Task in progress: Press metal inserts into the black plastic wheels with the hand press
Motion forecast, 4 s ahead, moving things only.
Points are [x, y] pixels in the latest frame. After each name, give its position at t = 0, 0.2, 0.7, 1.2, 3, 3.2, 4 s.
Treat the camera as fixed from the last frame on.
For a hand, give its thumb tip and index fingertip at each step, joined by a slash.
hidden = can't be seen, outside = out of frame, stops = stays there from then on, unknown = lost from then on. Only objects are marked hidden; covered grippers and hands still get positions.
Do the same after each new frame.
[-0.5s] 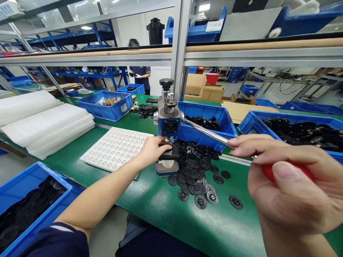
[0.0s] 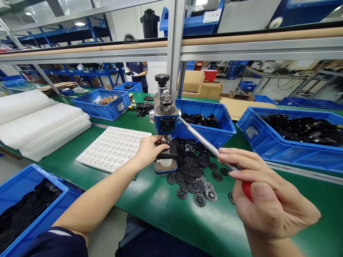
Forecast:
steel press lever with red knob: [220, 153] [214, 155] [213, 160] [203, 159] [190, 101] stops
black plastic wheel with metal insert: [162, 141] [162, 142] [163, 142] [163, 143] [162, 189] [160, 194] [175, 208]
left hand: [169, 146]/[168, 143] [168, 146]/[167, 144] [169, 146]/[166, 144] [169, 146]/[165, 144] [161, 183]/[162, 191] [164, 188]/[165, 194] [176, 192]/[169, 208]

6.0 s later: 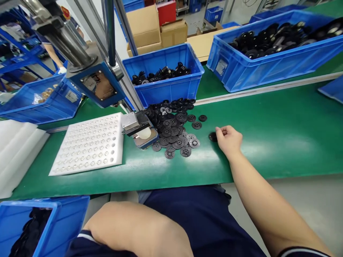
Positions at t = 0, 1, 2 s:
left hand: [186, 240]/[182, 243] [158, 180]/[157, 181] [95, 176]/[103, 195]
right hand: [217, 129]/[219, 133] [216, 129]/[218, 134] [207, 134]/[210, 134]

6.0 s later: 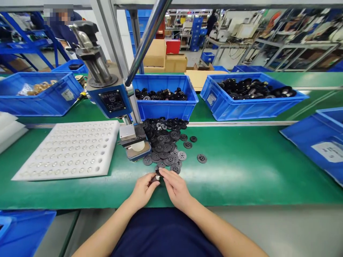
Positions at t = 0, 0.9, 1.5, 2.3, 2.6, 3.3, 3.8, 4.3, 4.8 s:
black plastic wheel with metal insert: [156, 178] [154, 174] [153, 175] [153, 176] [155, 177] [152, 180] [151, 183] [151, 180] [129, 157]
black plastic wheel disc: hidden hidden [190, 163] [186, 173] [175, 170] [154, 178] [153, 182] [152, 180] [131, 157]
left hand: [158, 181]/[159, 178] [154, 178]/[154, 174] [154, 178]/[156, 175] [155, 179]/[155, 177] [156, 179]/[156, 178] [153, 181]/[156, 177] [154, 182]/[156, 179] [153, 183]/[153, 181] [126, 159]/[123, 154]
right hand: [167, 180]/[158, 171] [177, 166]/[173, 153] [189, 161]/[187, 157] [180, 175]/[182, 167] [174, 173]/[177, 165] [150, 185]/[153, 176] [150, 190]/[150, 178] [149, 185]/[150, 175] [175, 170]/[171, 170]

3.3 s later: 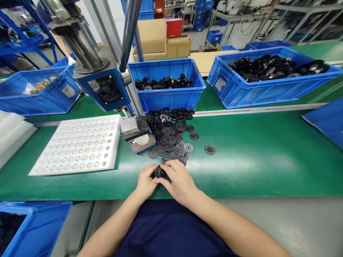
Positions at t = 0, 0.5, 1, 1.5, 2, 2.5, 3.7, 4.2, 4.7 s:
steel press lever with red knob: [130, 29] [130, 29] [130, 29] [130, 29] [130, 29] [130, 29] [198, 69] [191, 95] [186, 113]
black plastic wheel with metal insert: [159, 173] [158, 176] [157, 173] [134, 151] [126, 119] [124, 117] [127, 118] stops
black plastic wheel disc: [161, 171] [159, 175] [159, 172] [136, 151] [128, 119] hidden hidden hidden hidden
left hand: [160, 173]/[163, 170] [161, 175]/[162, 172] [160, 175]/[160, 174] [131, 154]/[128, 149] [126, 113]/[122, 110] [133, 116]/[131, 115] [134, 119]/[134, 116] [135, 119]/[135, 116] [136, 119]/[135, 120]
right hand: [157, 178]/[159, 169] [157, 182]/[157, 171] [156, 178]/[156, 168] [181, 162]/[177, 162] [179, 165]/[177, 163] [193, 124]/[190, 125] unknown

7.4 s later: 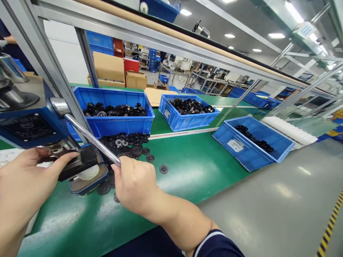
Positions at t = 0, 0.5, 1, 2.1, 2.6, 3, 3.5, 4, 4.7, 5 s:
steel press lever with red knob: [105, 148] [106, 151] [109, 149] [74, 64] stops
black plastic wheel with metal insert: hidden hidden [54, 154] [98, 221] [99, 225] [102, 222] [108, 226] [112, 224] [115, 222] [137, 184]
black plastic wheel disc: hidden hidden hidden [99, 219] [100, 225] [103, 222] [108, 226] [113, 224] [117, 221] [137, 182]
right hand: [114, 168]/[119, 169] [111, 170]/[119, 169] [122, 174]/[114, 169] [113, 216]/[112, 219] [113, 219]/[113, 225] [116, 219]/[113, 223] [118, 222]/[117, 225] [121, 217]/[122, 223] [115, 239]/[117, 214] [129, 194]/[132, 185]

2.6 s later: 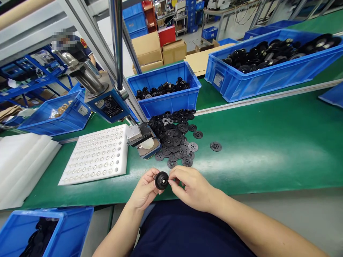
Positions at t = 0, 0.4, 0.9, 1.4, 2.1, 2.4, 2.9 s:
black plastic wheel with metal insert: [161, 181] [163, 179] [167, 183] [170, 183] [172, 183] [187, 157] [192, 142]
black plastic wheel disc: [162, 181] [163, 179] [168, 183] [171, 183] [173, 182] [187, 155] [192, 140]
left hand: [160, 180]/[159, 177] [159, 174]/[165, 182] [162, 174]/[167, 186] [165, 172]/[167, 188] [169, 174]/[171, 186] [164, 173]/[165, 176] [159, 174]/[160, 181]
right hand: [171, 180]/[171, 184] [173, 180]/[171, 182] [175, 182]/[175, 184] [177, 180]/[177, 184] [174, 194]/[173, 177] [181, 164]/[182, 157] [186, 134]/[184, 130]

